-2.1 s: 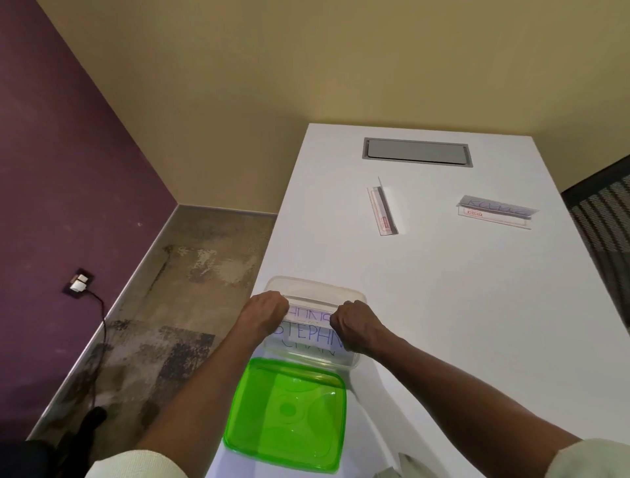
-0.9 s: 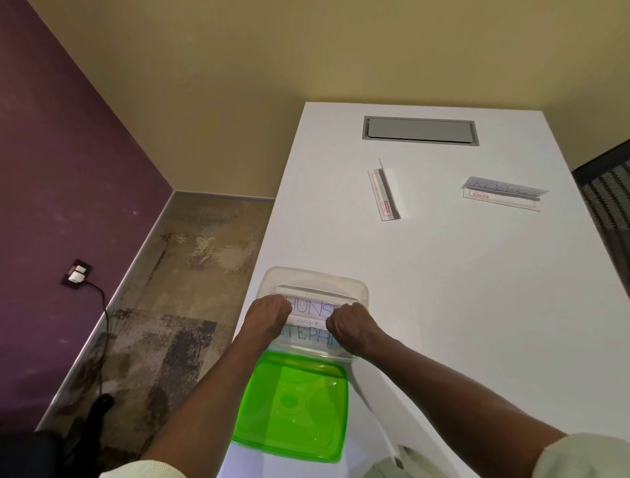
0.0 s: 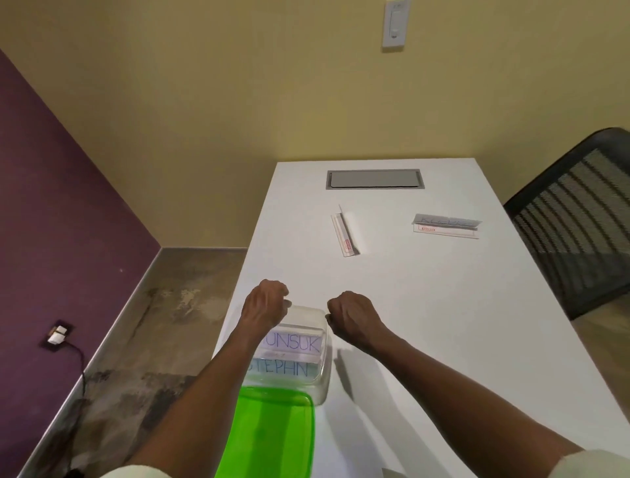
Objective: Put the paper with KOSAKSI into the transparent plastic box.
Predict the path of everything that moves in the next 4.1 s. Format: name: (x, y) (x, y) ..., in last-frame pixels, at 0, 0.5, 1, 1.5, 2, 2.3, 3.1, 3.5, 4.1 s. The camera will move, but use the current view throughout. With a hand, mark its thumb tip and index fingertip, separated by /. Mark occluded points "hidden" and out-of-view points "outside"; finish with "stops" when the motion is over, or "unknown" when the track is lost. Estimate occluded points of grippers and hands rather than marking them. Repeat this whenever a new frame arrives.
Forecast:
left hand: (288, 302)/(284, 291) (341, 284)/(336, 278) (373, 273)/(373, 280) (398, 263)/(398, 270) (400, 248)/(407, 247) (401, 236)/(408, 233) (409, 211)/(415, 207) (416, 208)/(419, 208) (422, 212)/(426, 211)
right hand: (344, 331)/(346, 320) (413, 315)/(419, 305) (465, 311)/(472, 297) (487, 298)/(495, 293) (499, 271)/(509, 273) (503, 254)/(509, 259) (500, 222)/(495, 225) (487, 224)/(480, 227) (487, 221)/(484, 224)

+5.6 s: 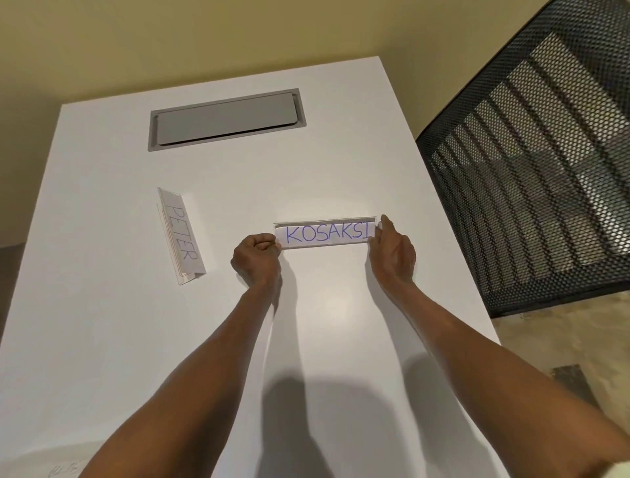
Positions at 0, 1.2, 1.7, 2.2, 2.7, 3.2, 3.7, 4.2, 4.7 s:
KOSAKSI name card: (326, 233) (330, 234) (328, 236) (328, 237) (305, 256) (235, 311) (116, 399) outside outside
left hand: (281, 248)/(276, 241) (275, 257)/(280, 223) (278, 233)/(284, 223) (273, 226)/(286, 225) (231, 255)/(246, 236) (129, 328)/(162, 312) outside/(19, 375) outside outside
right hand: (386, 233)/(383, 241) (377, 239)/(373, 211) (373, 237)/(370, 223) (377, 232)/(376, 232) (367, 255)/(365, 255) (318, 313)/(320, 312) (199, 402)/(202, 388) outside outside

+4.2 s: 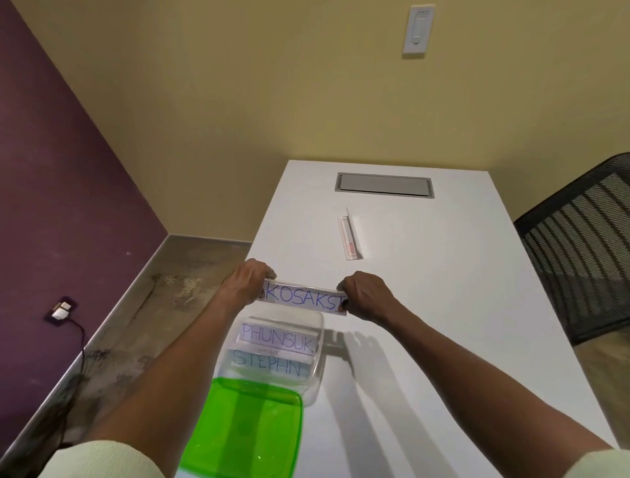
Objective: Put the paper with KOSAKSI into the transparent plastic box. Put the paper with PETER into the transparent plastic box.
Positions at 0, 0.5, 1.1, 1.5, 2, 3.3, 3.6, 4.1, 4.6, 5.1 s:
KOSAKSI name card: (304, 297) (277, 315) (276, 325) (276, 332) (276, 335) (283, 338) stops
left hand: (256, 275)/(271, 274) (231, 299)/(245, 292) (240, 300)/(250, 299) (238, 316)/(246, 316) (235, 344)/(240, 335) (258, 286)/(267, 283) (281, 269)/(289, 266) (306, 247)/(317, 248) (324, 220)/(325, 221) (335, 211)/(337, 212)
right hand: (347, 301)/(350, 296) (313, 316)/(320, 311) (327, 345)/(320, 331) (324, 335)/(311, 334) (317, 338)/(308, 340) (314, 300)/(322, 310) (351, 295)/(356, 300) (380, 275)/(384, 277) (378, 260)/(382, 266) (366, 259)/(367, 261)

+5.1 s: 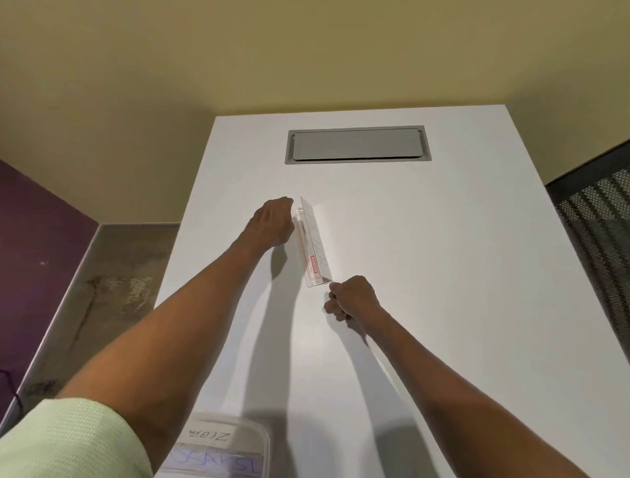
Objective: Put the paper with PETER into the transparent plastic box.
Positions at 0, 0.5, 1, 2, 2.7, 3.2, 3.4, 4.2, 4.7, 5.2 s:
PETER name card: (312, 244) (314, 244) (312, 245) (337, 247) (377, 277) (385, 293) stops
left hand: (279, 217)/(283, 218) (303, 195)/(299, 193) (299, 200)/(296, 208) (285, 228)/(287, 221) (318, 291)/(325, 287) (334, 304)/(332, 311) (337, 307)/(335, 315) (337, 309)/(333, 315) (339, 307)/(338, 274) (332, 315)/(342, 288)
right hand: (335, 292)/(337, 300) (333, 279)/(332, 286) (328, 278)/(332, 280) (389, 285)/(382, 292) (444, 295)/(460, 305) (449, 302)/(447, 310) (448, 303)/(447, 309) (451, 306)/(462, 321) (452, 308)/(449, 279) (446, 310)/(433, 291)

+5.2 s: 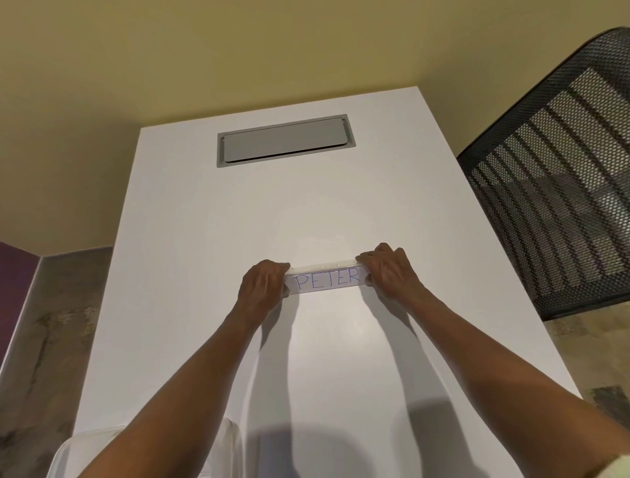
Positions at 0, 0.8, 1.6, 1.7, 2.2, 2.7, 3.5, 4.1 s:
PETER name card: (326, 279) (327, 280) (259, 330) (242, 346) (158, 455) outside outside outside
left hand: (274, 306)/(280, 279) (276, 280)/(285, 272) (187, 328)/(202, 303) (166, 345)/(183, 311) (60, 438)/(96, 405) outside/(59, 468) outside outside
right hand: (378, 283)/(364, 267) (380, 283)/(367, 269) (332, 320)/(332, 319) (321, 338)/(321, 336) (243, 443)/(246, 427) outside outside outside

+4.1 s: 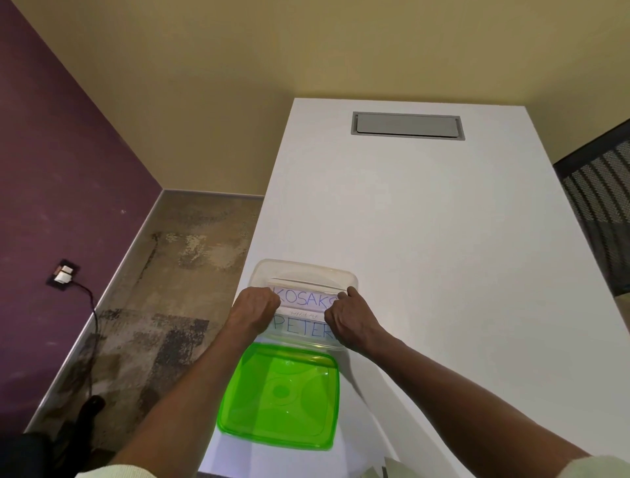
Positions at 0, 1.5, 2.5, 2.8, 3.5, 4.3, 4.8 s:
PETER name card: (302, 328) (442, 266) stops
transparent plastic box: (302, 307) (302, 306) (322, 295) (365, 279) (440, 253) stops
left hand: (260, 310)/(266, 311) (236, 285)/(238, 300) (266, 278)/(270, 288) (307, 262)/(312, 271) (379, 240)/(387, 244) (380, 239)/(387, 244) (380, 239)/(381, 251)
right hand: (337, 311)/(345, 329) (359, 296)/(366, 304) (379, 297)/(387, 312) (426, 281)/(437, 296) (502, 252)/(518, 260) (498, 245)/(513, 251) (495, 238)/(496, 250)

